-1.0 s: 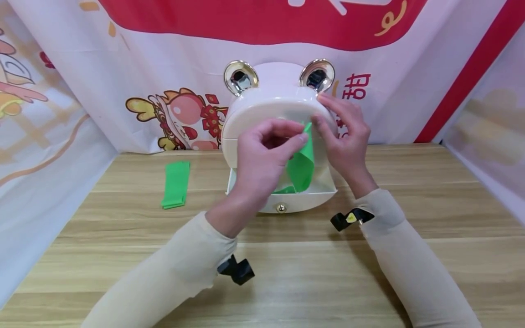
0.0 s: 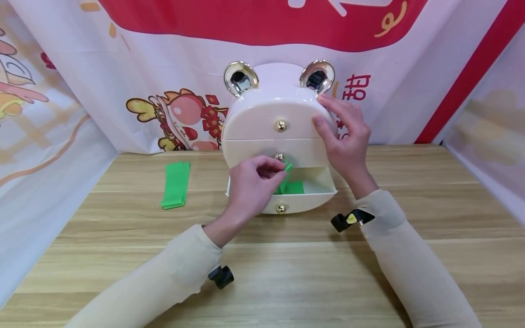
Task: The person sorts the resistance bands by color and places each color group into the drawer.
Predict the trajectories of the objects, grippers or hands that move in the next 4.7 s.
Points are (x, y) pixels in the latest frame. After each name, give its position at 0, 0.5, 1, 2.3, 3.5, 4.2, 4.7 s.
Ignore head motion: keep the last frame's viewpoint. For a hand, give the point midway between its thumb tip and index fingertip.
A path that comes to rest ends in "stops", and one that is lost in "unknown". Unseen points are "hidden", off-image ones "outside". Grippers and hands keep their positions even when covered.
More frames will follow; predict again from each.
green resistance band: (176, 185) (176, 185) (176, 185) (176, 185) (177, 179) (189, 180) (201, 176)
left hand: (282, 170) (270, 180) (250, 176) (178, 202) (173, 192) (177, 165) (176, 151)

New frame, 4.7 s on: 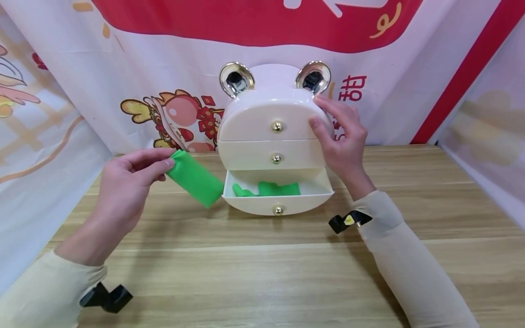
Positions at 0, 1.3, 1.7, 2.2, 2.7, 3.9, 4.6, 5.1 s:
green resistance band: (195, 179) (264, 156) (290, 158) (303, 163) (296, 180) (263, 182) stops
left hand: (171, 153) (249, 129) (285, 129) (299, 137) (285, 166) (237, 169) (255, 198) (275, 214)

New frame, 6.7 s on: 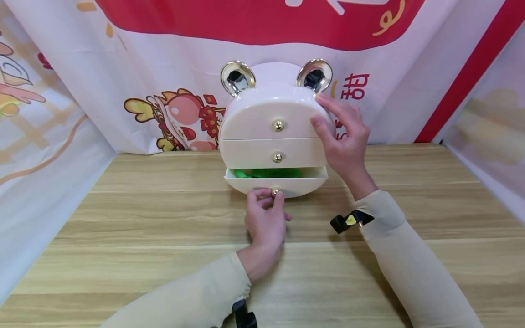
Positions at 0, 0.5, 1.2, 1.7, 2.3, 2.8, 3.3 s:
left hand: (273, 191) (275, 185) stops

